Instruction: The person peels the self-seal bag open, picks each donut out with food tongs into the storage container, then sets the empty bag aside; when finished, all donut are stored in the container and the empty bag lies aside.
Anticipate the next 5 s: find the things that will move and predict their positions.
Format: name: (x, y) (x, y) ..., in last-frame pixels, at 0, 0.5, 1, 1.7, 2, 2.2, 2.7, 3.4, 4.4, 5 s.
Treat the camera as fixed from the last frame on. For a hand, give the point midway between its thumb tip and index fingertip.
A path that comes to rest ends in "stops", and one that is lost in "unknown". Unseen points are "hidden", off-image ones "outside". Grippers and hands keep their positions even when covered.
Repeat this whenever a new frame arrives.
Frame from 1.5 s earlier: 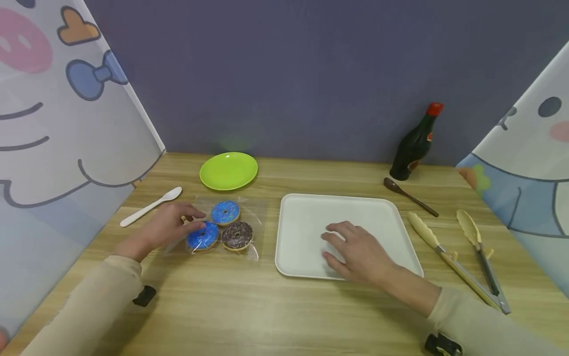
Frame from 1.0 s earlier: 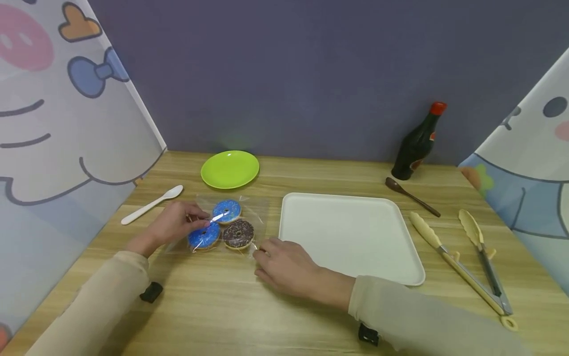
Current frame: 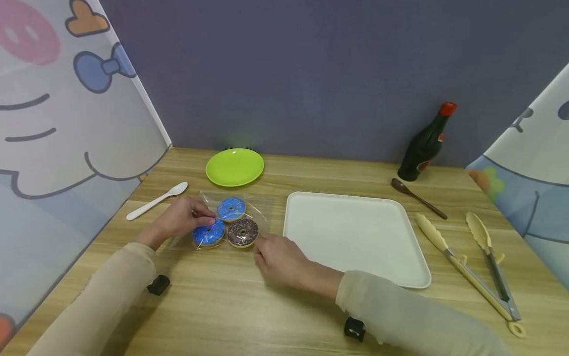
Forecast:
right hand: (255, 263) (261, 259) (277, 261) (265, 241) (262, 234) (266, 233) (280, 234) (266, 217) (280, 216) (274, 213)

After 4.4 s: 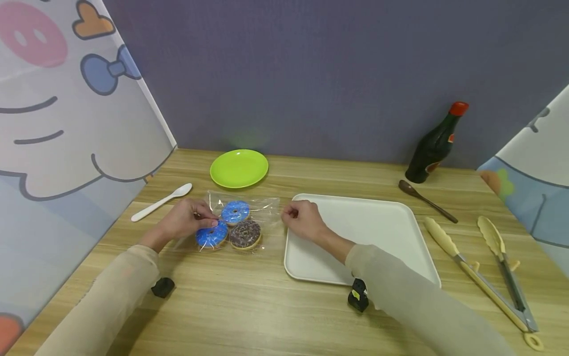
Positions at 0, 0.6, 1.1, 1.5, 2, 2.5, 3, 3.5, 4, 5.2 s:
right hand: (283, 219) (277, 216) (269, 212) (279, 210) (287, 212) (281, 226) (277, 235) (284, 233) (360, 273) (503, 296)

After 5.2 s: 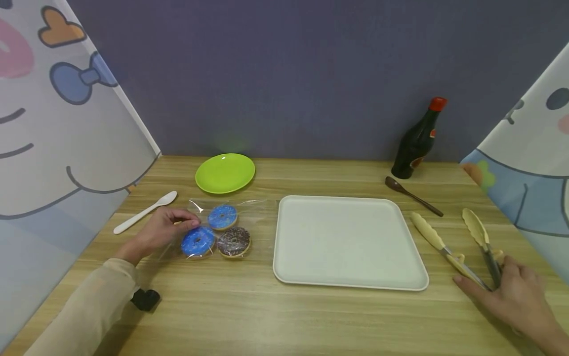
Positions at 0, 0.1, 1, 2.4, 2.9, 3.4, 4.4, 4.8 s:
yellow-tipped food tongs: (475, 264) (474, 264) (476, 258) (334, 246) (311, 239) (300, 235) (289, 240) (296, 240)
right hand: (488, 286) (489, 284) (496, 274) (344, 254) (322, 246) (311, 240) (301, 245) (307, 247)

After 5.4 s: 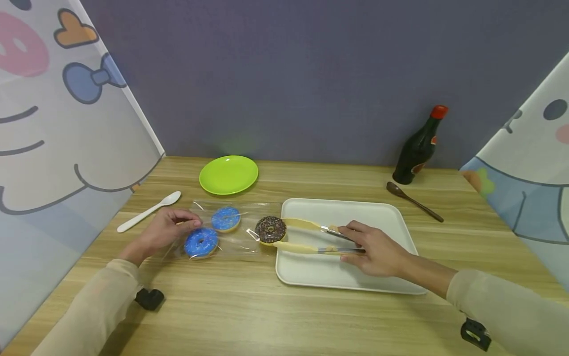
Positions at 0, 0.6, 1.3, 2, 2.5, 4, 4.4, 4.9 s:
yellow-tipped food tongs: (329, 240) (353, 241) (354, 241) (364, 265) (334, 262) (277, 241) (273, 241) (272, 241)
chocolate sprinkled donut: (270, 229) (299, 225) stops
right hand: (340, 248) (368, 248) (368, 250) (381, 278) (349, 274) (282, 252) (276, 251) (276, 251)

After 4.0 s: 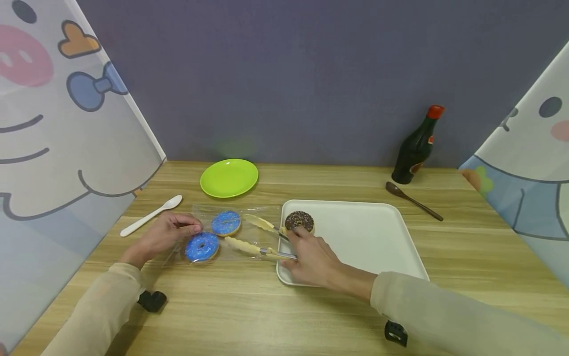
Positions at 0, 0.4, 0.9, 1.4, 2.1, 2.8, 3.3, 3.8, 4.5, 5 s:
yellow-tipped food tongs: (277, 242) (273, 242) (272, 242) (274, 243) (290, 258) (319, 268) (347, 281) (372, 287) (387, 267) (386, 258)
blue sprinkled donut: (226, 222) (226, 222) (226, 222) (227, 224) (241, 236) (265, 241) (291, 251) (316, 253) (336, 232) (339, 225)
right hand: (283, 252) (277, 251) (277, 252) (280, 255) (301, 270) (332, 281) (362, 297) (389, 305) (404, 289) (405, 279)

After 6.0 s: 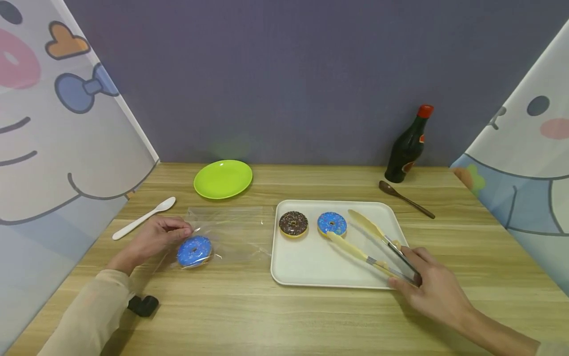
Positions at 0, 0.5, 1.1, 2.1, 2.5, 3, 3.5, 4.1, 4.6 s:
yellow-tipped food tongs: (381, 252) (356, 258) (311, 261) (277, 252) (265, 249) (256, 248) (253, 251) (254, 252) (265, 248)
darker blue sprinkled donut: (195, 251) (195, 251) (195, 251) (195, 251) (195, 251) (195, 251) (195, 251) (193, 253) (205, 247)
right hand: (398, 270) (372, 274) (324, 272) (286, 259) (274, 256) (263, 253) (259, 255) (261, 257) (272, 253)

